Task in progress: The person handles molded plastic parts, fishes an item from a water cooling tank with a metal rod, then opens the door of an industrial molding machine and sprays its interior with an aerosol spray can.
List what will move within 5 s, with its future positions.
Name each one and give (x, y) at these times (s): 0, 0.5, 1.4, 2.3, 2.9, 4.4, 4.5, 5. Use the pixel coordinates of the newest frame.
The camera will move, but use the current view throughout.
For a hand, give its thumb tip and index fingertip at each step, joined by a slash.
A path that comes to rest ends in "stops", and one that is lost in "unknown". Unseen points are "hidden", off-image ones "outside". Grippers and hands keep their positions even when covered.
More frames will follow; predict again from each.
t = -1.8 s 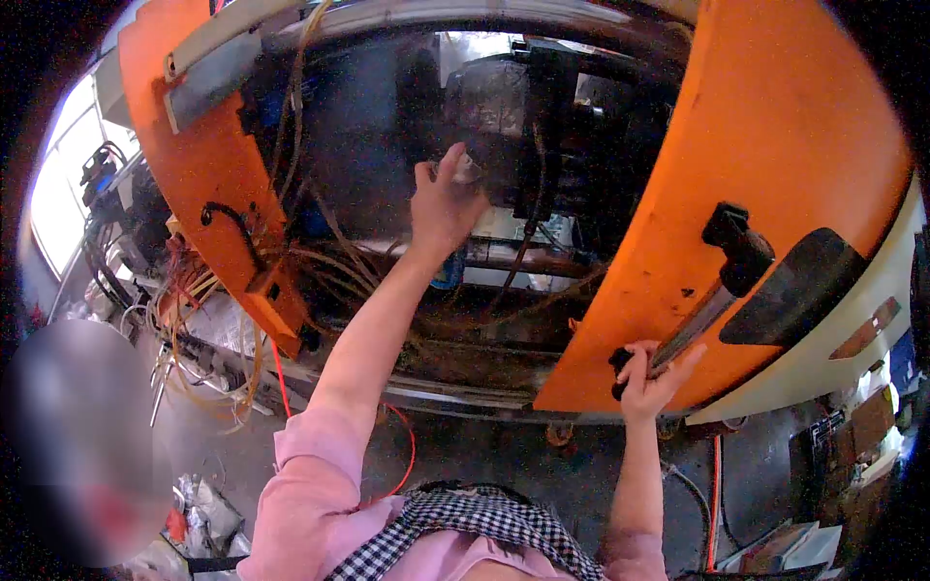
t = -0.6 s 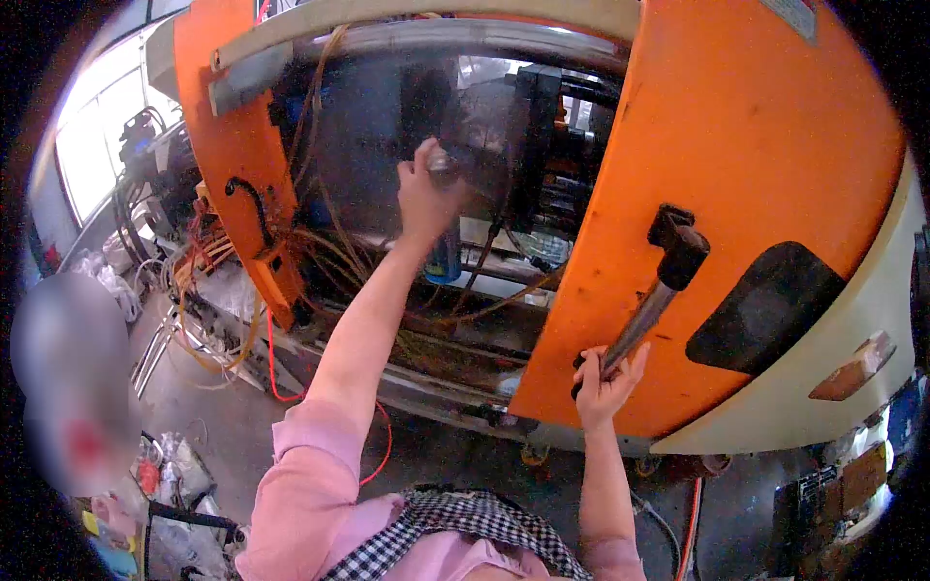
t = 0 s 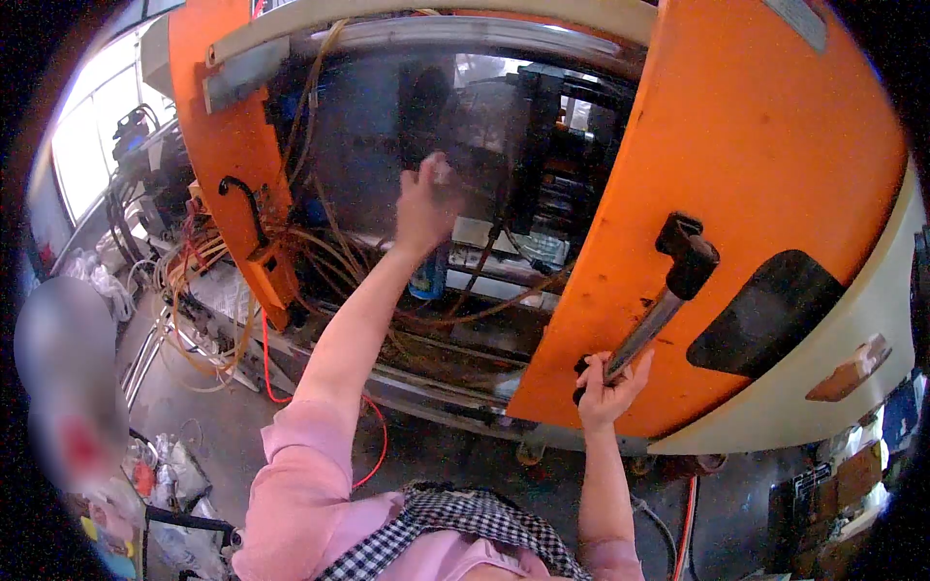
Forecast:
blue aerosol spray can: (434, 232) (433, 238) (415, 223) (381, 205) (385, 219) (428, 252) (429, 254) (433, 264)
left hand: (459, 200)/(439, 155) (461, 212)/(441, 166) (438, 193)/(418, 150) (395, 169)/(371, 137) (392, 186)/(365, 158) (447, 224)/(421, 185) (447, 227)/(421, 188) (452, 249)/(446, 209)

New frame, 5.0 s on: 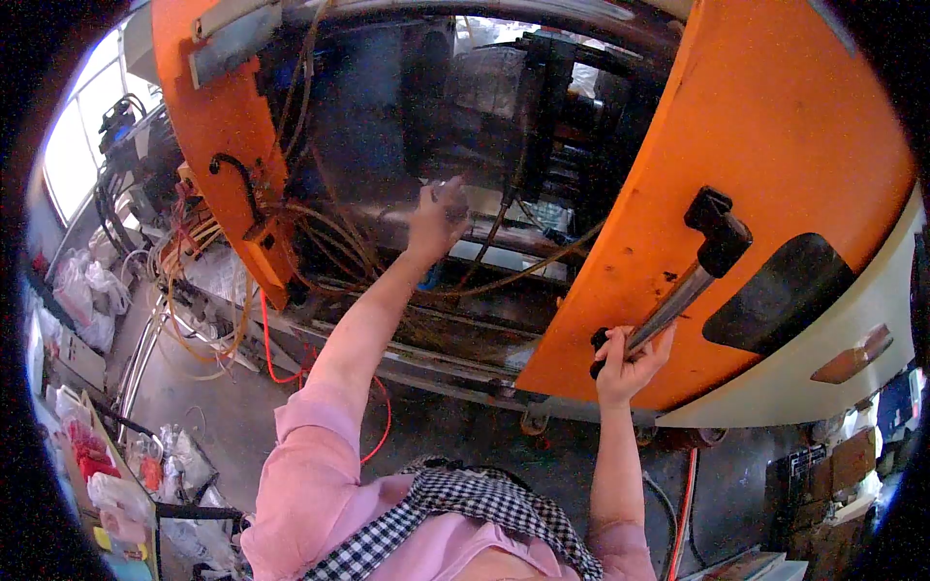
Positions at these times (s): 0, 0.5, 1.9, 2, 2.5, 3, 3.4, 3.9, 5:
blue aerosol spray can: (442, 235) (445, 239) (423, 241) (431, 247) (452, 233) (458, 123) (483, 112) (483, 123) (446, 255)
left hand: (462, 218)/(455, 177) (469, 220)/(458, 182) (442, 213)/(424, 178) (453, 223)/(439, 185) (474, 209)/(467, 163) (491, 97)/(480, 48) (516, 83)/(507, 37) (525, 89)/(516, 42) (465, 219)/(446, 185)

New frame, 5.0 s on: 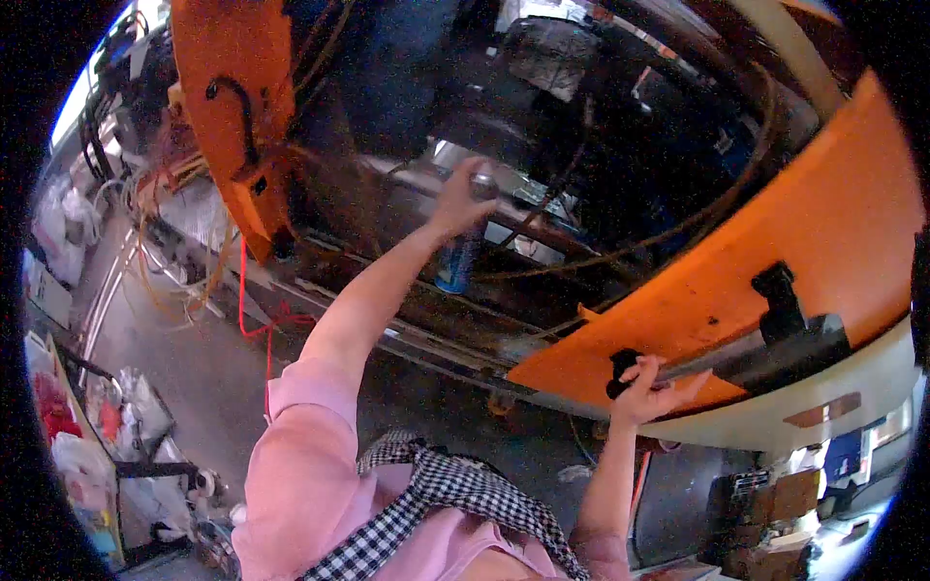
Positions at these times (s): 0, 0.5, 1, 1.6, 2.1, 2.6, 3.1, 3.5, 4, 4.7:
blue aerosol spray can: (466, 235) (475, 224) (472, 227) (499, 221) (537, 231) (541, 227) (552, 214) (596, 147) (596, 153) (444, 78)
orange sliding machine door with window: (785, 290) (764, 285) (767, 288) (786, 311) (763, 271) (771, 273) (775, 265) (774, 259) (792, 264) (795, 270)
left hand: (494, 201)/(481, 159) (501, 188)/(483, 145) (497, 195)/(485, 154) (511, 236)/(543, 189) (563, 220)/(595, 196) (566, 216)/(590, 194) (577, 211)/(603, 184) (614, 139)/(642, 111) (623, 152)/(669, 108) (476, 53)/(469, 13)
right hand: (655, 361)/(706, 360) (664, 359)/(720, 367) (665, 357)/(716, 368) (656, 370)/(706, 370) (633, 342)/(680, 331) (643, 355)/(679, 335) (640, 358)/(684, 340) (635, 349)/(659, 335) (642, 355)/(669, 343) (647, 369)/(694, 368)

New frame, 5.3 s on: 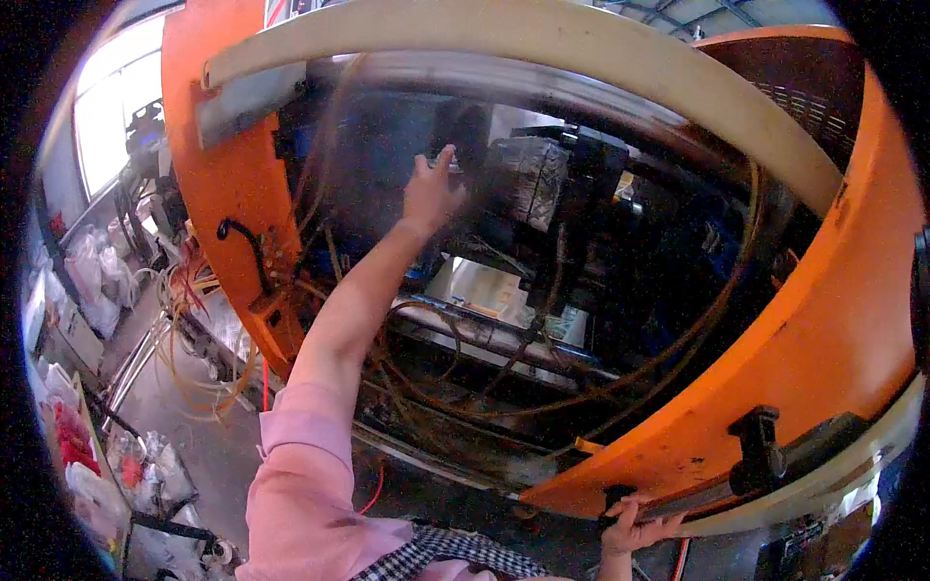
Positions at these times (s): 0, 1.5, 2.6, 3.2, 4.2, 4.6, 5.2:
blue aerosol spray can: (437, 218) (427, 212) (452, 205) (442, 211) (428, 219) stops
left hand: (461, 189)/(452, 147) (458, 179)/(447, 141) (476, 181)/(473, 142) (471, 181)/(462, 139) (451, 182)/(432, 146) unknown

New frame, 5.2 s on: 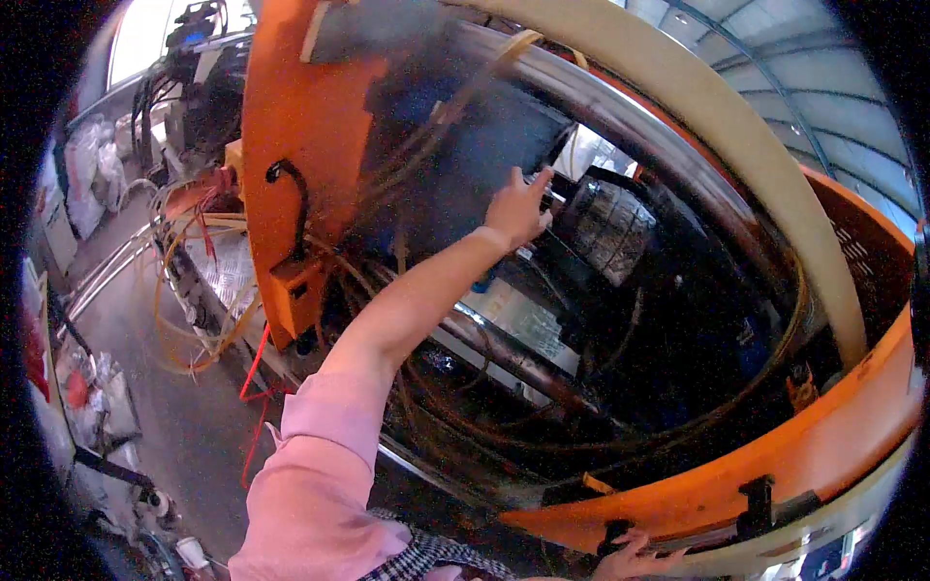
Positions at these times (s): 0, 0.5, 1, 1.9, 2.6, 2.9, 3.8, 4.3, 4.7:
blue aerosol spray can: (514, 238) (511, 249) (518, 340) (454, 465) (432, 467) (423, 431) (211, 425) (187, 435) (182, 431)
orange sliding machine door with window: (777, 459) (784, 456) (752, 437) (754, 427) (752, 419) (754, 422) (624, 364) (536, 334) (507, 323)
left hand: (549, 218)/(549, 173) (549, 224)/(549, 178) (542, 302)/(560, 258) (471, 438)/(472, 411) (455, 449)/(451, 419) (450, 416)/(446, 380) (221, 409)/(179, 378) (192, 415)/(152, 391) (179, 407)/(142, 391)
right hand: (640, 535)/(683, 541) (638, 537)/(678, 541) (627, 531)/(645, 519) (623, 523)/(663, 509) (600, 518)/(651, 508) (585, 514)/(637, 507) (401, 426)/(433, 413) (292, 339)/(316, 315) (245, 300)/(254, 271)

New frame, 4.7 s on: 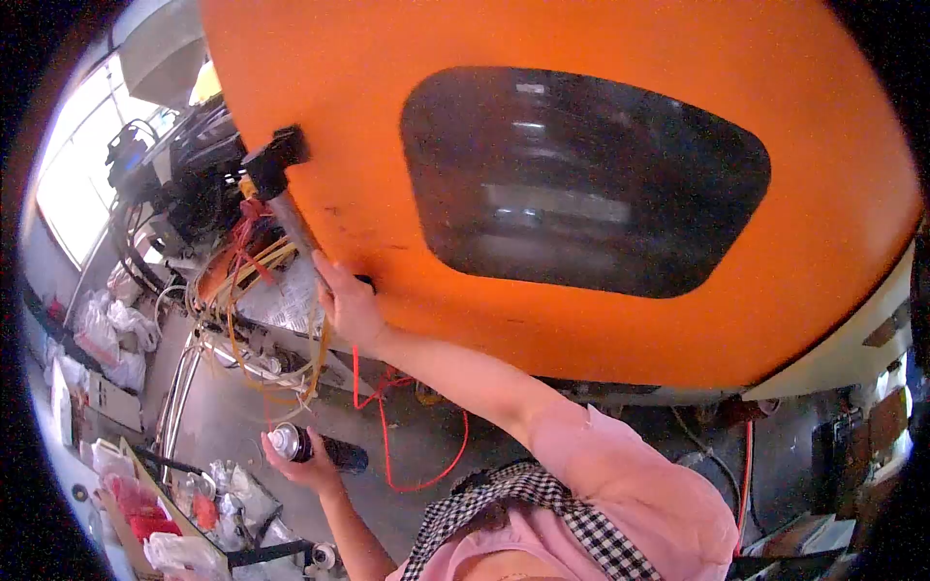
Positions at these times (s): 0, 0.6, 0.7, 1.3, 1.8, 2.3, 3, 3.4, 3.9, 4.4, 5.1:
blue aerosol spray can: (318, 449) (307, 452) (310, 453) (428, 494) (784, 476) (847, 455) (893, 422) (895, 396) (905, 372) (900, 329) (885, 270)
orange sliding machine door with window: (559, 189) (555, 197) (557, 196) (641, 247) (641, 247) (641, 247) hidden hidden hidden hidden hidden
left hand: (305, 429)/(263, 434) (289, 436)/(251, 444) (292, 435)/(253, 443) (423, 471)/(367, 466) (775, 476)/(806, 453) (841, 460)/(859, 439) (888, 426)/(901, 412) (891, 402)/(902, 391) (904, 378)/(910, 367) (898, 329)/(903, 319) (883, 272)/(886, 263)
right hand: (324, 288)/(321, 254) (307, 294)/(301, 252) (304, 294)/(298, 251) (574, 482)/(566, 459) (710, 579)/(716, 575) outside (764, 562)/(758, 567) (837, 502)/(836, 504) (830, 499)/(828, 504) (874, 436)/(873, 438) (869, 375)/(869, 377)

